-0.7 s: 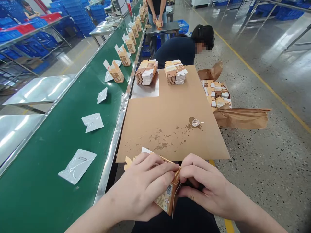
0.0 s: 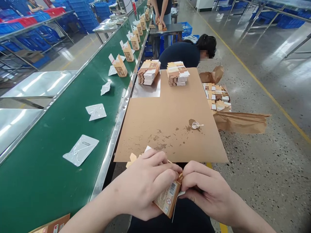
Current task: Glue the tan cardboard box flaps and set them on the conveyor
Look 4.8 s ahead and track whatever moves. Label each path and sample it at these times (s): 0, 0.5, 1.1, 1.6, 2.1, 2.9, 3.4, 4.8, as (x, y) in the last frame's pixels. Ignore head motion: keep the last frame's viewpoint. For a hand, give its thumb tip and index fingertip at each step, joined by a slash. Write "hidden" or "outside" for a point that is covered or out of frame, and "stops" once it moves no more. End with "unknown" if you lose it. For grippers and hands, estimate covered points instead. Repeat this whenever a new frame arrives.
tan printed cardboard box: (159, 186) (158, 187) (156, 185) (157, 176) (157, 172) (154, 171) (152, 161) (148, 139)
left hand: (167, 194)/(175, 183) (163, 191)/(175, 182) (162, 188)/(172, 177) (161, 183)/(167, 170) (162, 170)/(164, 164) (157, 164)/(162, 152) (154, 161)/(157, 148) (155, 148)/(153, 140)
right hand: (179, 190)/(183, 196) (178, 199)/(176, 202) (174, 185)/(178, 196) (170, 198)/(176, 175) (178, 173)/(162, 156) (174, 164)/(164, 165) (177, 153)/(177, 167) (166, 149)/(168, 161)

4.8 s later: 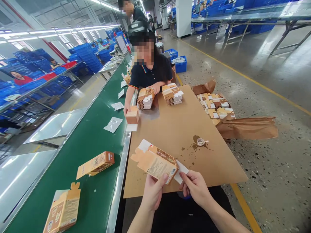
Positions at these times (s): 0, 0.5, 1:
tan printed cardboard box: (156, 163) (141, 154) (152, 153)
left hand: (165, 174)/(162, 163) (149, 160)/(145, 154) (158, 161)/(152, 154)
right hand: (177, 174)/(182, 186) (217, 148)/(219, 147) (205, 142)/(204, 147)

